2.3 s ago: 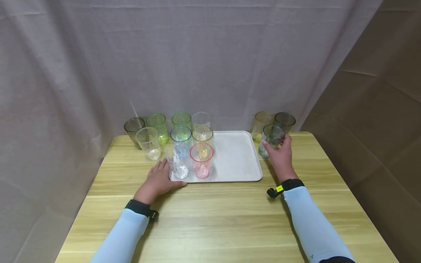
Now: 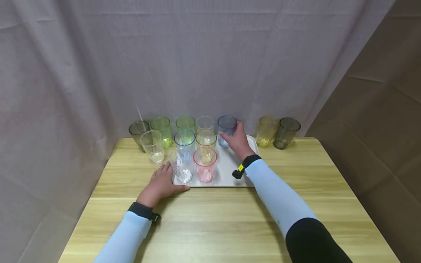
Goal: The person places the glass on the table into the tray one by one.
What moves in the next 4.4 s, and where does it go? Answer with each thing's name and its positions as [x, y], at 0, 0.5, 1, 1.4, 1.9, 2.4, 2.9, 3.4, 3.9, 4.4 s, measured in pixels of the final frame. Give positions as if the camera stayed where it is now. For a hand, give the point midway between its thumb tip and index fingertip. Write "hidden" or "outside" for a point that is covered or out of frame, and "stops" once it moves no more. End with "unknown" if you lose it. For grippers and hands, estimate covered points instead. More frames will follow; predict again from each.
dark smoky glass: [286, 133] [286, 133] [286, 133] [286, 133] [286, 133] [288, 136] [290, 140] [287, 149] [252, 147] [230, 145]
right hand: [235, 127] [234, 128] [253, 140] [281, 144] [297, 130] unknown

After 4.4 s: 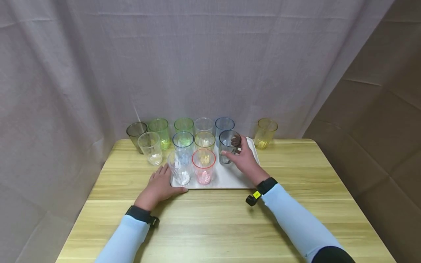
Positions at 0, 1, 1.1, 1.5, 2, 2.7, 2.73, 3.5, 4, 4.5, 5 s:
amber translucent glass: [264, 133] [264, 133] [264, 133] [264, 133] [265, 133] [267, 137] [268, 139] [263, 162] [237, 165] [229, 166] [228, 167]
right hand: [236, 142] [234, 145] [236, 145] [265, 143] [273, 127] [276, 131] [276, 132] [270, 155] [244, 158] [235, 161] [234, 162]

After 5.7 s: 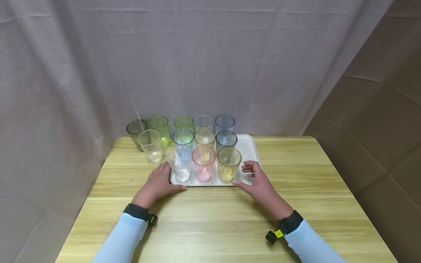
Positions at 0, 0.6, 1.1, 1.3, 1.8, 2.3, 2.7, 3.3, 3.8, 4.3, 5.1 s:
clear glass: [151, 146] [151, 146] [152, 146] [151, 149] [157, 175] [210, 199] [223, 200] [243, 195] [258, 158] [250, 130] [244, 130]
left hand: [186, 174] [156, 150] [155, 143] [154, 145] [160, 171] [213, 193] [226, 196] [192, 188] [180, 184] [181, 185] unknown
right hand: [245, 172] [243, 191] [244, 192] [244, 192] [244, 193] [232, 196] [229, 198] [249, 192] [266, 153] [257, 126] [251, 127]

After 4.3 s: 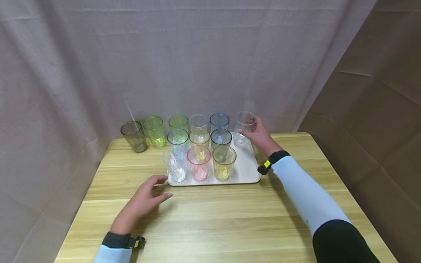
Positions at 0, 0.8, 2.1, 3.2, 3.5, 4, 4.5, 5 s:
dark smoky glass: [134, 137] [134, 137] [134, 137] [134, 137] [134, 136] [133, 140] [142, 172] [186, 194]
right hand: [251, 124] [246, 125] [258, 171] [250, 192] [250, 194] [251, 194] [251, 194] [241, 195]

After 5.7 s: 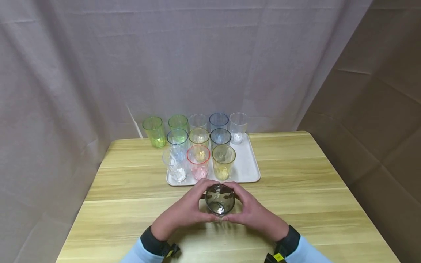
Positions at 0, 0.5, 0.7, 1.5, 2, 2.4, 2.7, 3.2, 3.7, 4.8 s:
dark smoky glass: [220, 201] [228, 202] [238, 201] [249, 142] [243, 139] stops
left hand: [227, 201] [213, 196] [198, 196] [191, 197] [190, 198] [190, 198] [190, 197] [187, 194] [186, 194] [158, 127]
right hand: [228, 201] [236, 199] [246, 198] [259, 137] [251, 134] [250, 137] [250, 137] [261, 152] [256, 186] [252, 193]

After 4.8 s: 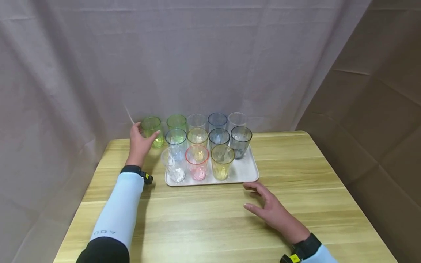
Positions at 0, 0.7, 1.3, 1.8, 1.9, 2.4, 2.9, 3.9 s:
lime green translucent glass: [153, 131] [144, 146] [149, 181] [210, 200] [218, 203] [224, 204] [245, 197] [245, 160]
left hand: [156, 127] [146, 141] [153, 176] [213, 194] [220, 197] [227, 199] [196, 195] [195, 199]
right hand: [251, 193] [252, 192] [252, 192] [240, 195] [237, 196] [233, 200] [252, 193] [254, 155]

